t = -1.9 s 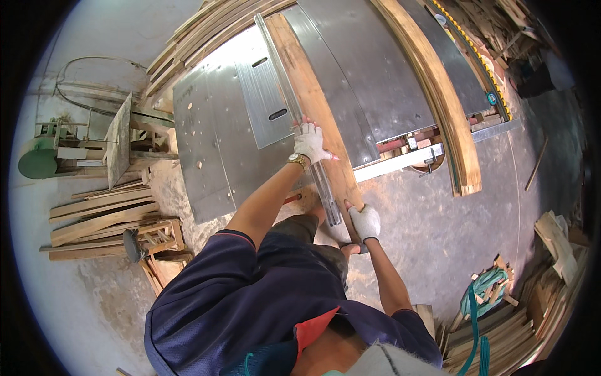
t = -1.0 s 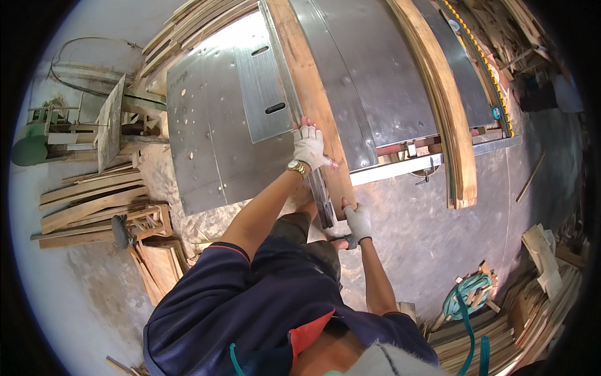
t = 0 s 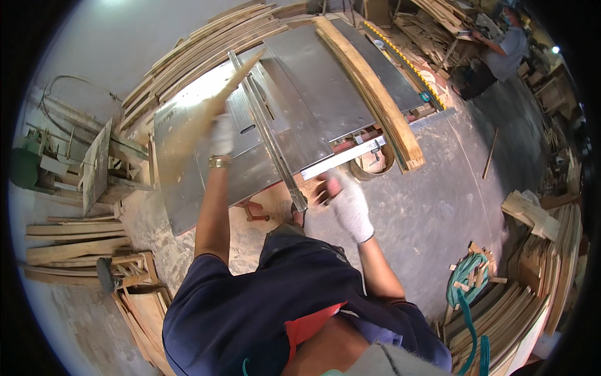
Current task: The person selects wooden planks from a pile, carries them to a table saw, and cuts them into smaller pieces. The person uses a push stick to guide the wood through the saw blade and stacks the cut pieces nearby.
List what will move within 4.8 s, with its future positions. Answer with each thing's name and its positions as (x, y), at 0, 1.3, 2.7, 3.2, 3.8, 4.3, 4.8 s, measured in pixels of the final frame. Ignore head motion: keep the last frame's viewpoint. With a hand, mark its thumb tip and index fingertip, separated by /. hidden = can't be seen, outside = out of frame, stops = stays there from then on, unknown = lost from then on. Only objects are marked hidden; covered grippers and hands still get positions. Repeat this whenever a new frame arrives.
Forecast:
long orange-brown wooden plank: (208, 111) (324, 209) (299, 154) (287, 141) (278, 124) (279, 116) (305, 129)
left hand: (206, 107)/(208, 104) (327, 211)/(328, 186) (318, 205)/(299, 171) (306, 185)/(289, 154) (295, 163)/(278, 134) (293, 144)/(274, 122) (255, 137)/(257, 142)
right hand: (332, 178)/(323, 180) (391, 312)/(380, 307) (356, 244)/(345, 238) (346, 227)/(335, 222) (333, 205)/(323, 201) (329, 187)/(317, 189) (359, 199)/(352, 200)

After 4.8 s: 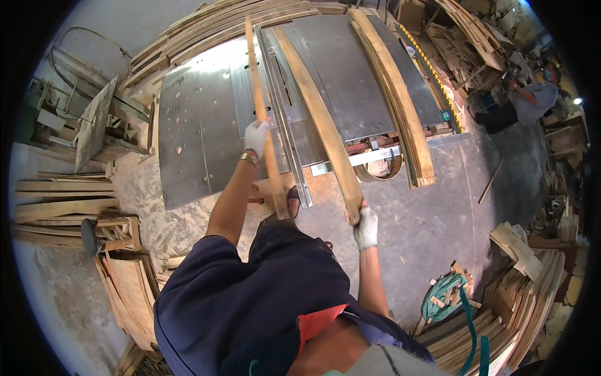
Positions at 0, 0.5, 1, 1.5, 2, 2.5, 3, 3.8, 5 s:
long orange-brown wooden plank: (322, 120) (336, 190) (320, 202) (318, 192) (311, 172) (305, 153) (298, 132) (289, 107) (294, 96)
thin wooden strip: (261, 115) (238, 143) (221, 129) stops
left hand: (269, 119)/(269, 124) (262, 159)/(246, 153) (322, 188)/(324, 178) (322, 177)/(321, 165) (321, 163)/(311, 143) (320, 176)/(299, 152) (316, 152)/(293, 131) (312, 153)/(292, 131) (278, 105)/(282, 93)
right hand: (364, 204)/(356, 202) (356, 303)/(361, 307) (344, 316)/(348, 321) (344, 305)/(347, 313) (338, 280)/(344, 292) (329, 252)/(337, 266) (322, 227)/(329, 243) (309, 182)/(316, 199) (303, 174)/(303, 188)

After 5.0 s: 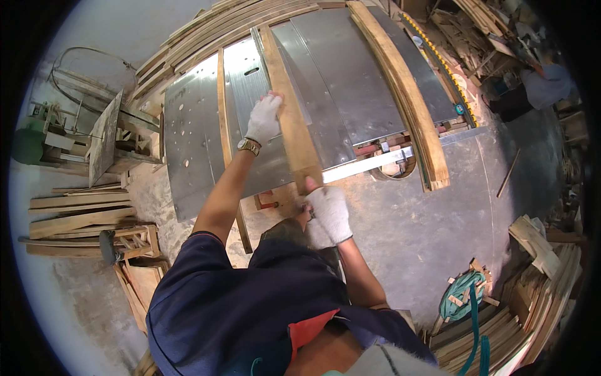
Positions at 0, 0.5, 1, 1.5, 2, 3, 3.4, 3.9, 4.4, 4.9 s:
long orange-brown wooden plank: (288, 103) (224, 128) (340, 199) (324, 196) (316, 176) (299, 135) (296, 127) (295, 130) (289, 117) (283, 105)
left hand: (275, 113)/(277, 100) (124, 155)/(142, 132) (319, 143)/(306, 145) (331, 191)/(329, 179) (329, 176)/(319, 154) (323, 166)/(298, 143) (324, 176)/(302, 153) (321, 172)/(301, 148) (313, 151)/(293, 129) (296, 124)/(275, 115)
right hand: (302, 188)/(305, 201) (389, 233)/(421, 215) (374, 319)/(385, 323) (352, 302)/(362, 304) (346, 279)/(355, 285) (327, 228)/(337, 240) (322, 213)/(332, 224) (329, 227)/(334, 238) (321, 206)/(326, 220) (310, 194)/(320, 205)

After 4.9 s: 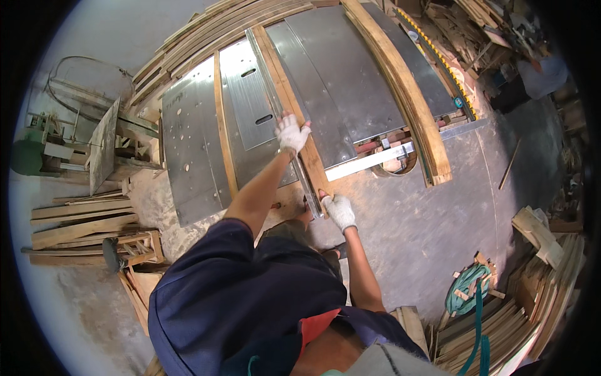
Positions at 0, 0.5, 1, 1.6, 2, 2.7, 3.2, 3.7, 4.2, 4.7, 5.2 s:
long orange-brown wooden plank: (291, 105) (353, 95) (373, 96) stops
thin wooden strip: hidden (245, 130) (234, 142) (229, 138) stops
wide pale wooden plank: (407, 85) (407, 85) (409, 78) (413, 152) (426, 225) (355, 227) (336, 207) (332, 187) (323, 157) (304, 139) (303, 111)
left hand: (304, 125)/(283, 116) (258, 139)/(258, 141) (245, 183)/(223, 174) (364, 158)/(349, 138) (419, 185)/(412, 185) (361, 243)/(353, 239) (341, 224)/(354, 198) (333, 198)/(346, 172) (342, 211)/(325, 173) (324, 190)/(305, 152) (321, 164)/(305, 128)
right hand: (318, 193)/(328, 205) (374, 187)/(376, 203) (430, 174)/(453, 165) (399, 248)/(393, 249) (385, 315)/(376, 309) (407, 326)/(398, 324) (389, 312)/(376, 304) (386, 293)/(375, 287) (371, 256)/(358, 247) (357, 231)/(349, 225) (350, 212)/(341, 209)

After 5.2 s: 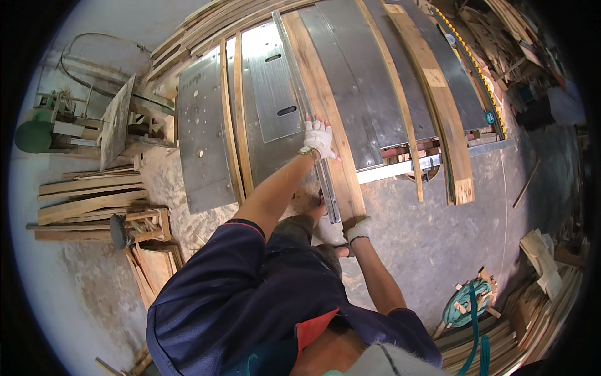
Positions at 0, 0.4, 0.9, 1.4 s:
wide pale wooden plank: (326, 108) (320, 95) (326, 113) (237, 70)
left hand: (338, 163)/(324, 122) (333, 142)/(320, 105) (305, 96)/(310, 80) (130, 81)/(151, 57)
right hand: (364, 213)/(354, 210) (360, 192)/(352, 192) (344, 212)/(353, 218) (415, 241)/(428, 238)

